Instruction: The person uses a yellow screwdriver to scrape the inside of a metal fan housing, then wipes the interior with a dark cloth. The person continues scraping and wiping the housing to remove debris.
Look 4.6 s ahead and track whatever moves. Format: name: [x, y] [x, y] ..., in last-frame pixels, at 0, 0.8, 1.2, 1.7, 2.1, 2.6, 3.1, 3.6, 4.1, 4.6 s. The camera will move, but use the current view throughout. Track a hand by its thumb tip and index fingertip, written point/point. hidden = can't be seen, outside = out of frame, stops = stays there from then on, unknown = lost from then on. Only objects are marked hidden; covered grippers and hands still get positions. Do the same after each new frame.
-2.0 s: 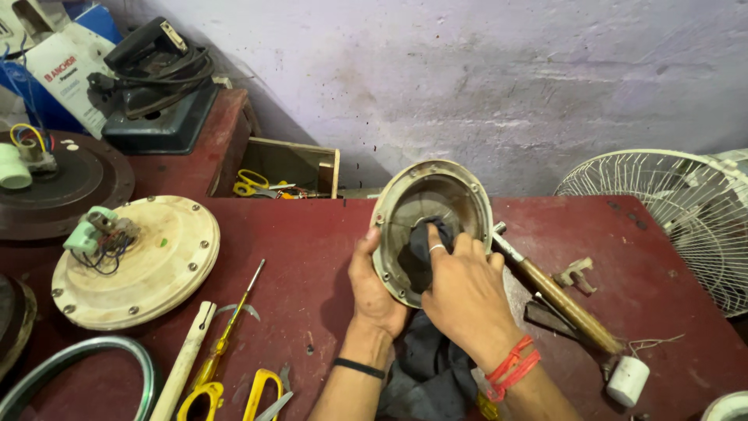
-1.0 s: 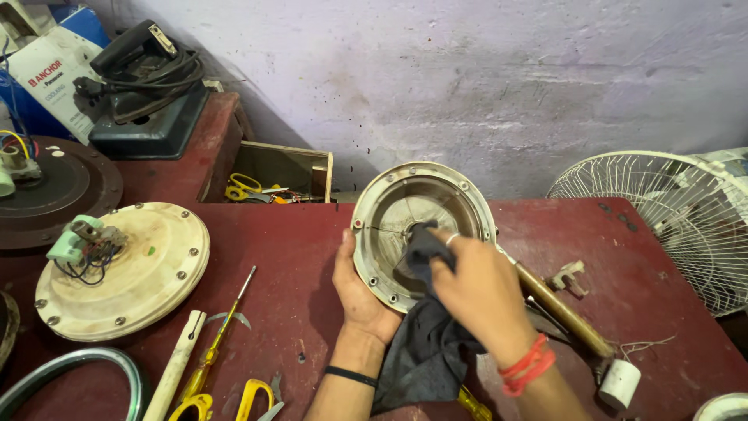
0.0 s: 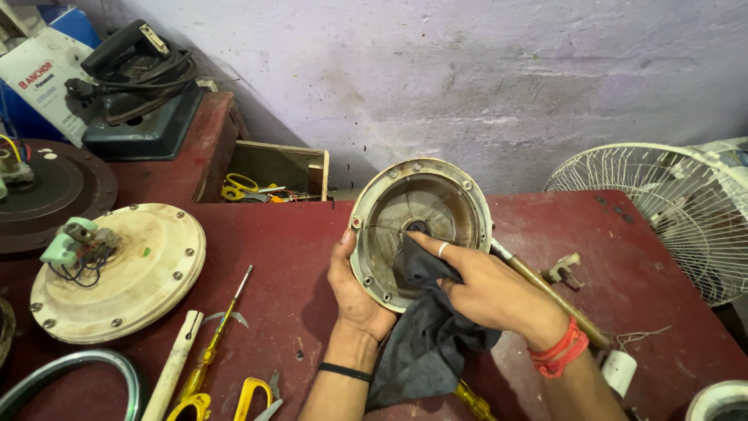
round metal fan housing: [421, 234] [395, 226] [386, 228] [392, 232] [396, 233] [401, 237] [396, 233] stops
dark grey cloth: [425, 333] [410, 376] [410, 376] [415, 363] [436, 368] [441, 352] stops
yellow-handled screwdriver: [470, 398] [470, 398] [470, 398] [485, 344] [496, 305] [593, 248] [483, 222] [470, 224] [474, 223] [468, 224]
left hand: [347, 232]/[387, 212] [311, 236]/[360, 206] [307, 239]/[352, 205] [313, 238]/[357, 207] [318, 236]/[362, 209] stops
right hand: [436, 281]/[399, 220] [489, 364]/[491, 328] [450, 393]/[437, 348] [458, 368]/[444, 324] [496, 389]/[459, 317] [722, 168]/[640, 199] [504, 181]/[486, 199] [471, 197]/[463, 210] [485, 201]/[474, 210] [475, 204]/[468, 210]

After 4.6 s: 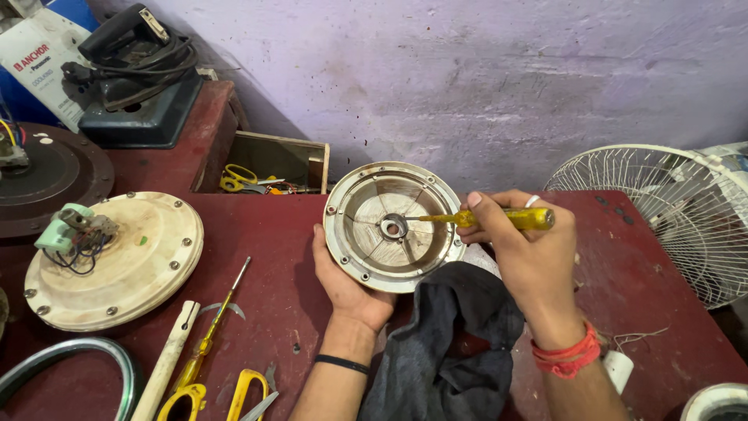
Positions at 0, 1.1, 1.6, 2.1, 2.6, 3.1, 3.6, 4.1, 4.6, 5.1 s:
round metal fan housing: [395, 227] [397, 225] [394, 224] [372, 217] [369, 215] [373, 216] [369, 216] [386, 220] [382, 219] [369, 215]
yellow-handled screwdriver: [470, 219] [482, 213] [473, 216] [419, 243] [384, 265] [387, 272] [381, 276] [462, 231] [448, 231] [433, 233]
left hand: [318, 228]/[363, 200] [318, 227]/[361, 198] [316, 227]/[360, 198] [299, 234]/[344, 199] [295, 238]/[331, 206] [300, 237]/[335, 207] [295, 233]/[337, 200] [321, 225]/[360, 199] [312, 223]/[354, 197] [299, 228]/[339, 199]
right hand: [477, 199]/[470, 204] [499, 184]/[487, 200] [488, 189]/[479, 202] [407, 249]/[404, 231] [370, 263]/[376, 248] [370, 269]/[379, 257] [369, 267]/[380, 263] [466, 215]/[459, 224] [438, 220]/[431, 222] [436, 219]/[428, 232]

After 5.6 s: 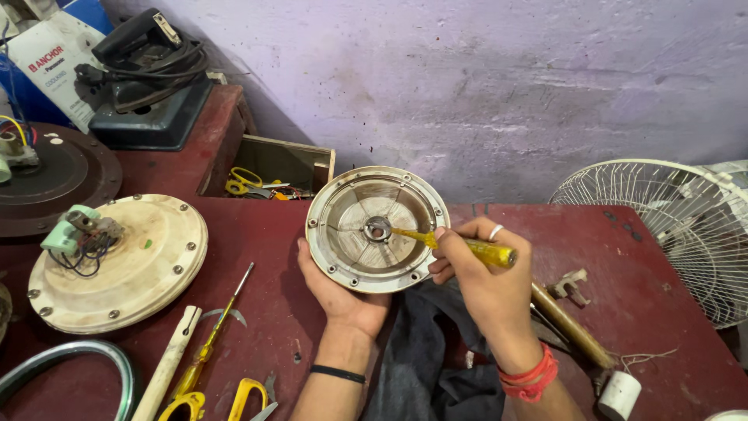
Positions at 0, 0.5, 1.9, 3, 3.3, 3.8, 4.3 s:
round metal fan housing: [378, 229] [382, 232] [385, 233] [396, 235] stops
yellow-handled screwdriver: [446, 243] [454, 237] [466, 233] [481, 228] [491, 235] [489, 238] [506, 244]
left hand: [302, 241]/[346, 208] [307, 239]/[350, 207] [308, 239]/[353, 208] [313, 235]/[360, 206] stops
right hand: [443, 229]/[441, 242] [454, 223]/[450, 235] [472, 218]/[467, 230] [490, 211]/[485, 222] [497, 216]/[497, 237] [494, 218]/[495, 238] [515, 221]/[510, 246]

